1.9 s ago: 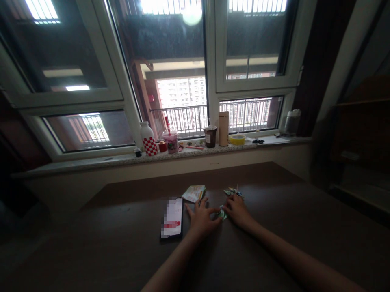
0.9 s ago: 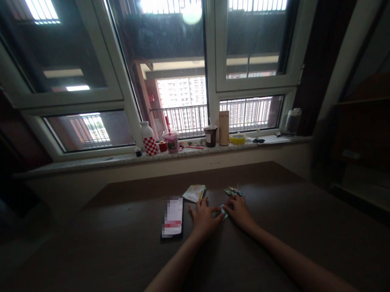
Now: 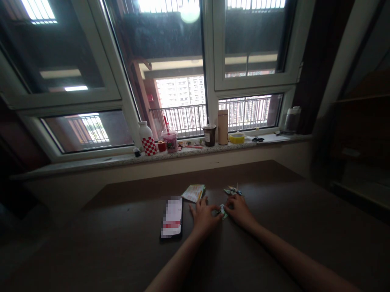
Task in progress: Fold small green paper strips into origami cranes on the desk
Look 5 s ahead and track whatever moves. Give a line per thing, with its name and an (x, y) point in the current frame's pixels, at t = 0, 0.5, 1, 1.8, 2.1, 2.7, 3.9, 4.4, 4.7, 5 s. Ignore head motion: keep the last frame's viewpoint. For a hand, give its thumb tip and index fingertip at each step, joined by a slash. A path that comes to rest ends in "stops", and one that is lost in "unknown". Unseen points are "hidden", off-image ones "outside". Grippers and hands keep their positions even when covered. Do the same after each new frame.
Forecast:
right hand: (225, 206)/(226, 208) (223, 204)/(224, 204) (224, 204)/(225, 202) (226, 204)/(224, 202) (226, 205)/(224, 204) (224, 207)/(223, 205) (223, 217)/(224, 205) (224, 208)/(224, 206) (224, 213)/(224, 206) (225, 205)/(224, 206)

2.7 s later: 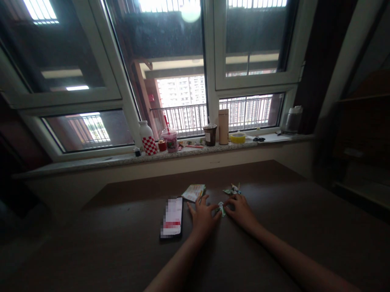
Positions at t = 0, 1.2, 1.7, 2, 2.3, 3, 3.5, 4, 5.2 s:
right hand: (225, 207)/(224, 206) (223, 217)/(224, 205) (224, 208)/(224, 206) (224, 213)/(224, 206) (225, 205)/(224, 206) (224, 213)/(223, 206) (226, 210)/(226, 211) stops

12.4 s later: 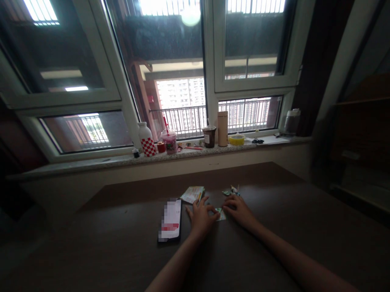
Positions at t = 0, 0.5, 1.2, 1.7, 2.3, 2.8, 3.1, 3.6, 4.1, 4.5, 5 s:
right hand: (223, 207)/(222, 208) (224, 214)/(222, 213) (224, 209)/(221, 207) (224, 210)/(222, 210) (222, 210)/(223, 209) (222, 216)/(224, 210) (222, 214)/(223, 208) stops

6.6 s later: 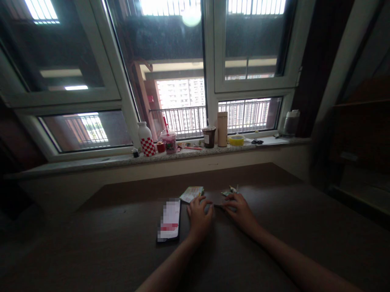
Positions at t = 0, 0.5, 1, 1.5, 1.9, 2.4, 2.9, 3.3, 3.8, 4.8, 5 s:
left hand: (211, 207)/(212, 204) (214, 211)/(213, 211) (215, 214)/(215, 210) (217, 216)/(216, 210) (219, 218)/(217, 210) (219, 220)/(217, 211) (220, 217)/(216, 212) stops
right hand: (224, 207)/(221, 207) (223, 215)/(217, 213) (229, 211)/(220, 207) (225, 211)/(220, 210) (222, 209)/(222, 209) stops

